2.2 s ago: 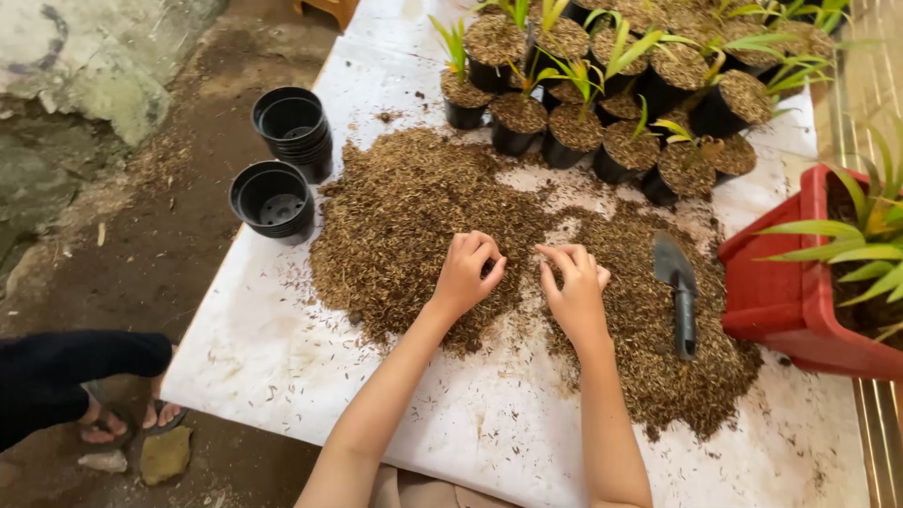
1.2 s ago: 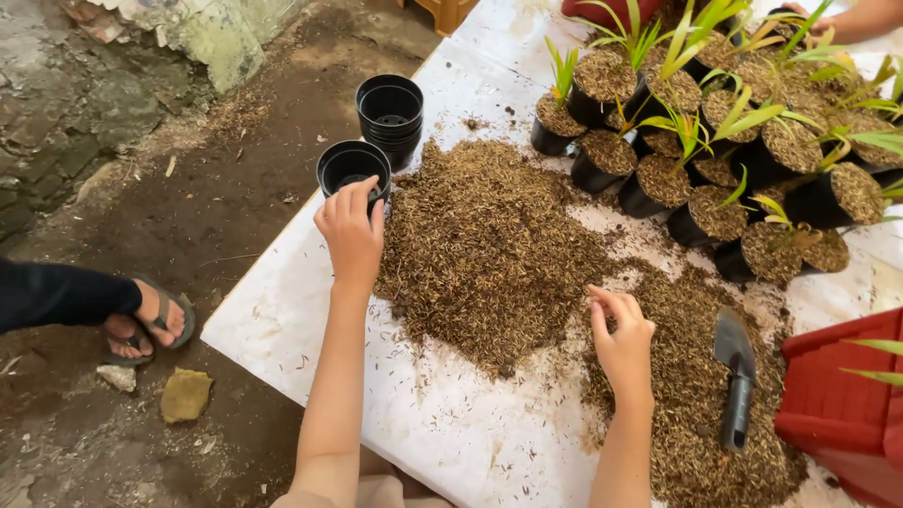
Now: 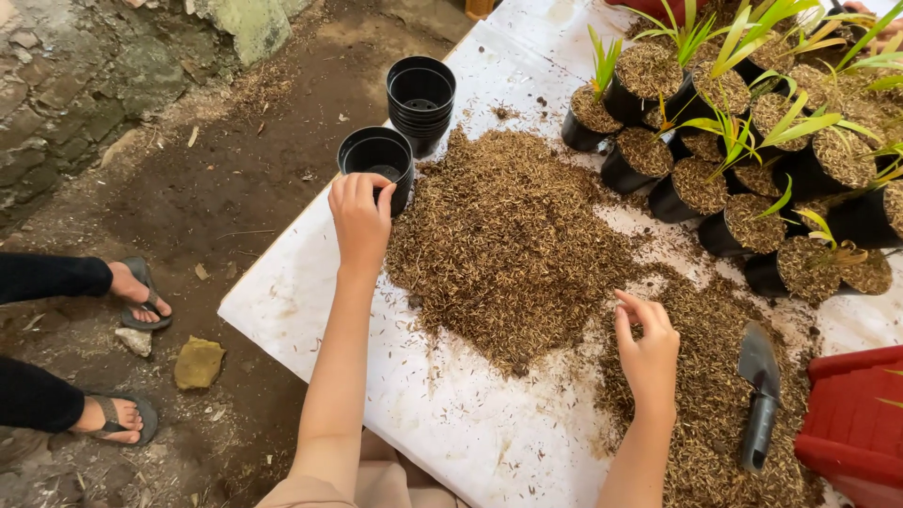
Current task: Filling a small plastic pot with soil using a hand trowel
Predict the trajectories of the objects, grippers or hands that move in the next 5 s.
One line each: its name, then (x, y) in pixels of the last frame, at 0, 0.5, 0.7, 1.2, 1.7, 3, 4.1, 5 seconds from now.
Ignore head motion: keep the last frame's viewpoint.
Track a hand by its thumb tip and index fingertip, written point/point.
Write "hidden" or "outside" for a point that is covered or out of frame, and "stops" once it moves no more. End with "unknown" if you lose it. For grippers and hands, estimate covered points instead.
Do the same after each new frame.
small black plastic pot: (375, 162) (374, 163) (375, 166) (375, 163) (376, 149) (615, 277) (646, 325) (649, 323)
left hand: (395, 185)/(385, 187) (400, 187)/(393, 195) (401, 189)/(393, 197) (401, 190)/(396, 198) (403, 169)/(397, 180) (615, 320)/(609, 318) (644, 346)/(633, 352) (637, 335)/(651, 296)
right hand: (620, 312)/(617, 295) (610, 311)/(607, 291) (541, 283)/(532, 265) (435, 219)/(410, 188) (447, 212)/(419, 188) (632, 318)/(624, 319) (651, 358)/(649, 360) (646, 373)/(647, 354)

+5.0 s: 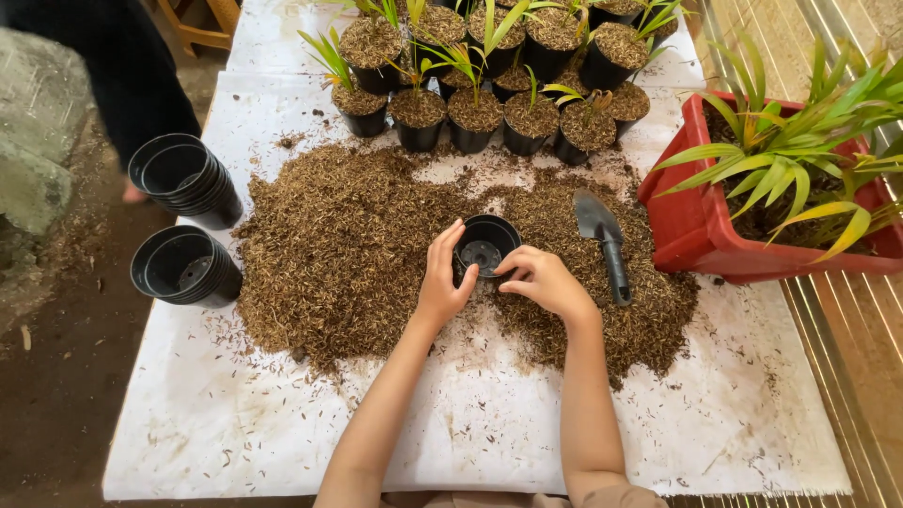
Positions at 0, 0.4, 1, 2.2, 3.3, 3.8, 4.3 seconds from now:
dark hand trowel: (605, 237) (605, 237) (609, 229) (624, 223) (634, 241) (632, 241) (636, 253)
right hand: (501, 289)/(495, 273) (600, 256)/(613, 236) (617, 250)/(618, 233) (632, 235)/(637, 228) (649, 244)/(638, 246) (646, 242)/(635, 245) (651, 250)/(639, 256)

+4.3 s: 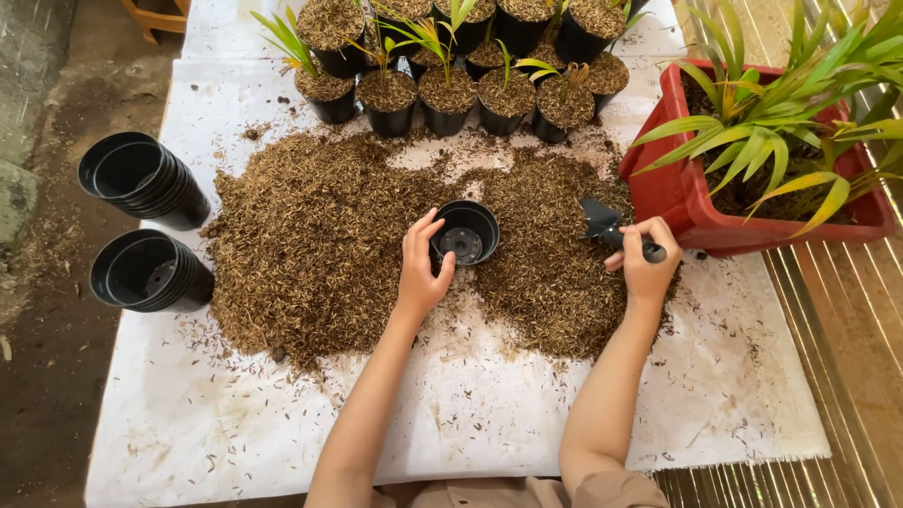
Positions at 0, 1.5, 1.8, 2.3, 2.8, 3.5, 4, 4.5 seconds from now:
dark hand trowel: (618, 231) (616, 225) (575, 226) (502, 237) (557, 223) (625, 211) (614, 203) (604, 208)
right hand: (632, 228)/(620, 235) (650, 213)/(633, 219) (615, 212)/(600, 221) (511, 229)/(513, 227) (585, 220)/(577, 226) (639, 218)/(631, 217) (615, 216)/(610, 213) (605, 218)/(598, 217)

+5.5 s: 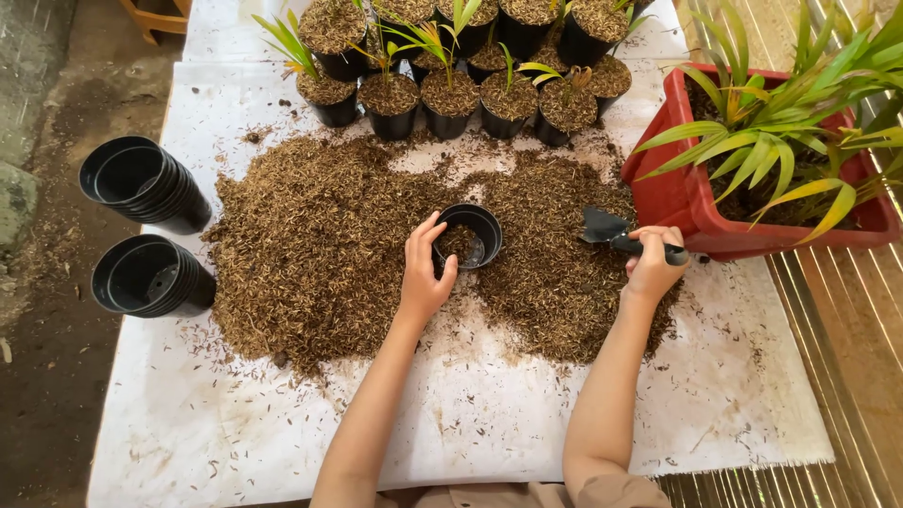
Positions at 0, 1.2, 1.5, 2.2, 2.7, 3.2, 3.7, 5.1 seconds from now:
dark hand trowel: (624, 237) (564, 237) (539, 242) (567, 225) (620, 221) (618, 207) (622, 227) (620, 226)
right hand: (643, 234)/(633, 237) (607, 222)/(597, 231) (563, 230)/(555, 238) (615, 222)/(600, 222) (641, 225)/(631, 226) (622, 218)/(624, 200) (650, 220)/(629, 226) (679, 223)/(647, 227)

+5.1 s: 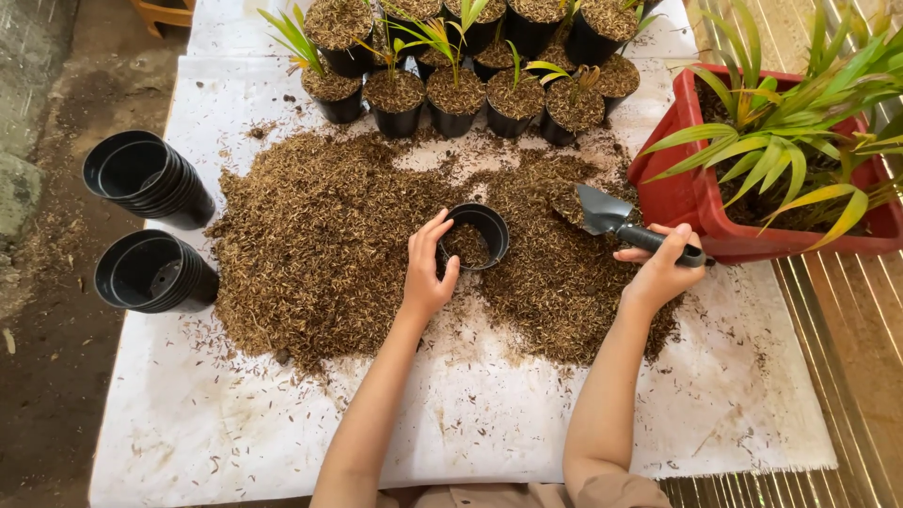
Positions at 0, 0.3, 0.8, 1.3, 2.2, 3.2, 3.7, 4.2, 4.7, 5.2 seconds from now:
dark hand trowel: (626, 227) (601, 229) (553, 236) (554, 232) (586, 202) (631, 220) (615, 223) (618, 220) (601, 227) (561, 230)
right hand: (686, 225)/(653, 229) (676, 223)/(646, 230) (604, 218)/(585, 236) (601, 220)/(582, 235) (617, 214)/(605, 216) (682, 217)/(650, 221) (647, 216)/(625, 224) (672, 219)/(643, 221) (672, 226)/(640, 229) (616, 225)/(588, 234)

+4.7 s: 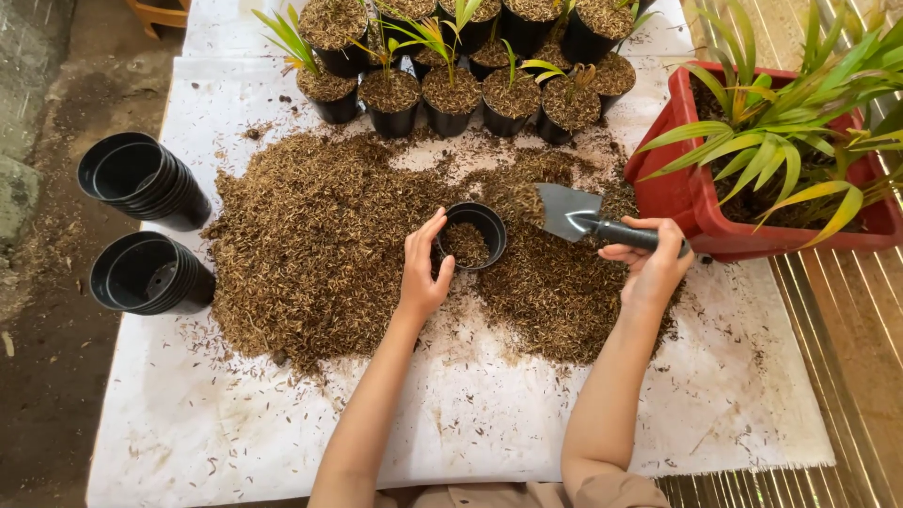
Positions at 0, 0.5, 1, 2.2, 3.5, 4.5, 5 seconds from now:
dark hand trowel: (597, 226) (557, 229) (562, 208) (547, 204) (511, 210) (511, 220) (502, 221)
right hand: (668, 224)/(637, 228) (612, 224)/(583, 233) (601, 226)/(583, 218) (567, 219)/(565, 205) (485, 214)/(506, 197) (493, 229)/(514, 205) (487, 218)/(504, 204)

